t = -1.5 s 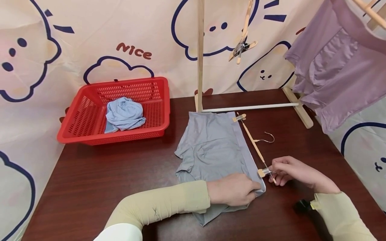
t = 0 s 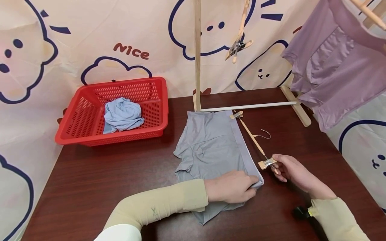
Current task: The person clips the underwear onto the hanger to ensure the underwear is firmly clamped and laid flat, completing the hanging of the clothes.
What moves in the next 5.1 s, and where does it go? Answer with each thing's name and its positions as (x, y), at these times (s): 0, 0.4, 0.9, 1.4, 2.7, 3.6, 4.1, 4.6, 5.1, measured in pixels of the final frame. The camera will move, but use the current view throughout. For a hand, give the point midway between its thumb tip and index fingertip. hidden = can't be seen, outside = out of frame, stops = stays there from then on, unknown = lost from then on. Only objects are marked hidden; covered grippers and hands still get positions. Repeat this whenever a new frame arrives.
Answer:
gray boxer briefs: (214, 153) (214, 154) (214, 154) (214, 153) (219, 159) (222, 169) stops
wooden clip hanger: (252, 137) (251, 138) (252, 137) (250, 138) (251, 142) (249, 142) (248, 142) (246, 143) (247, 139)
left hand: (248, 190) (246, 192) (246, 192) (248, 190) (254, 193) (231, 134) (200, 77) (195, 60) (195, 61)
right hand: (270, 162) (267, 165) (270, 164) (266, 164) (247, 144) (246, 145) (245, 146) (244, 141) (243, 141)

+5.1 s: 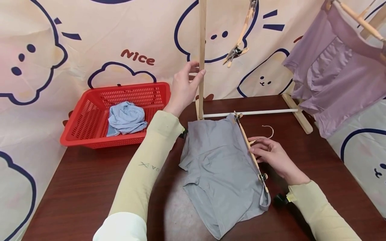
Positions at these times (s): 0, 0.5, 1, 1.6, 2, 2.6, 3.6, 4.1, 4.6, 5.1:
gray boxer briefs: (224, 173) (235, 160) (243, 147) (257, 126) (269, 112) (290, 95) (292, 70) (285, 73) (292, 78) (292, 78)
wooden clip hanger: (249, 144) (257, 129) (263, 118) (278, 96) (288, 79) (311, 58) (308, 19) (301, 23) (305, 27) (305, 27)
right hand: (245, 146) (255, 131) (263, 118) (280, 101) (288, 88) (307, 69) (306, 32) (307, 27) (324, 28) (333, 38)

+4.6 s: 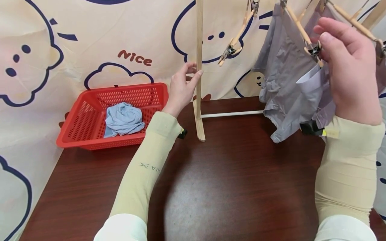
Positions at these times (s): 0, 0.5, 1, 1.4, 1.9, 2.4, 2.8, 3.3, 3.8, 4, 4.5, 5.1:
left hand: (196, 67) (196, 67) (196, 68) (191, 64) (170, 64) (144, 66) (131, 75) (124, 86) (117, 89) (119, 94) (124, 106) (125, 110)
right hand: (318, 29) (327, 39) (292, 67) (267, 81) (235, 95) (205, 109) (182, 115) (160, 124) (148, 129) (148, 133) stops

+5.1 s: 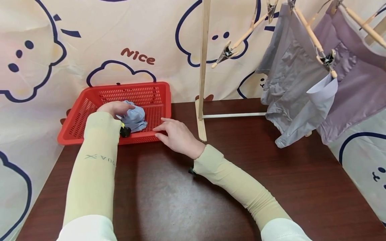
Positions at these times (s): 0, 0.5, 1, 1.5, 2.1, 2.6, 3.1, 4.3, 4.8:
light blue boxer briefs: (133, 116) (132, 116) (134, 113) (143, 109) (152, 103) (161, 100) (180, 107) (213, 132) (216, 136)
left hand: (127, 109) (116, 105) (122, 97) (126, 85) (138, 73) (143, 70) (155, 81) (197, 128) (205, 128)
right hand: (150, 133) (150, 133) (150, 133) (150, 132) (150, 132) (152, 130) (173, 114) (208, 100) (209, 100)

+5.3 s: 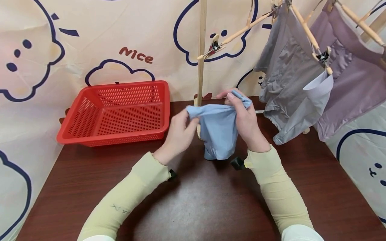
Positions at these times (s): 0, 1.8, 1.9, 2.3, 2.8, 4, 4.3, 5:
light blue boxer briefs: (218, 129) (219, 140) (219, 149) (210, 174) (210, 168) (216, 187) (211, 187) (211, 188)
left hand: (197, 113) (167, 120) (170, 123) (184, 133) (181, 126) (205, 203) (198, 156) (184, 142)
right hand: (218, 95) (274, 103) (270, 101) (225, 127) (225, 122) (227, 125) (226, 130) (224, 134)

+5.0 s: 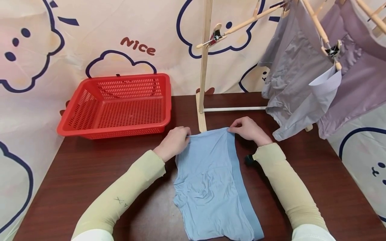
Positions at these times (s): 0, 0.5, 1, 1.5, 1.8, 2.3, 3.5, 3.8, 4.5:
light blue boxer briefs: (212, 183) (214, 174) (212, 168) (214, 167) (216, 166) (217, 167) (211, 168) (210, 163) (210, 164)
left hand: (185, 137) (183, 125) (187, 119) (199, 155) (194, 166) (201, 175) (196, 143) (193, 139) (192, 139)
right hand: (226, 130) (230, 121) (229, 116) (222, 137) (226, 151) (223, 163) (214, 149) (215, 142) (215, 142)

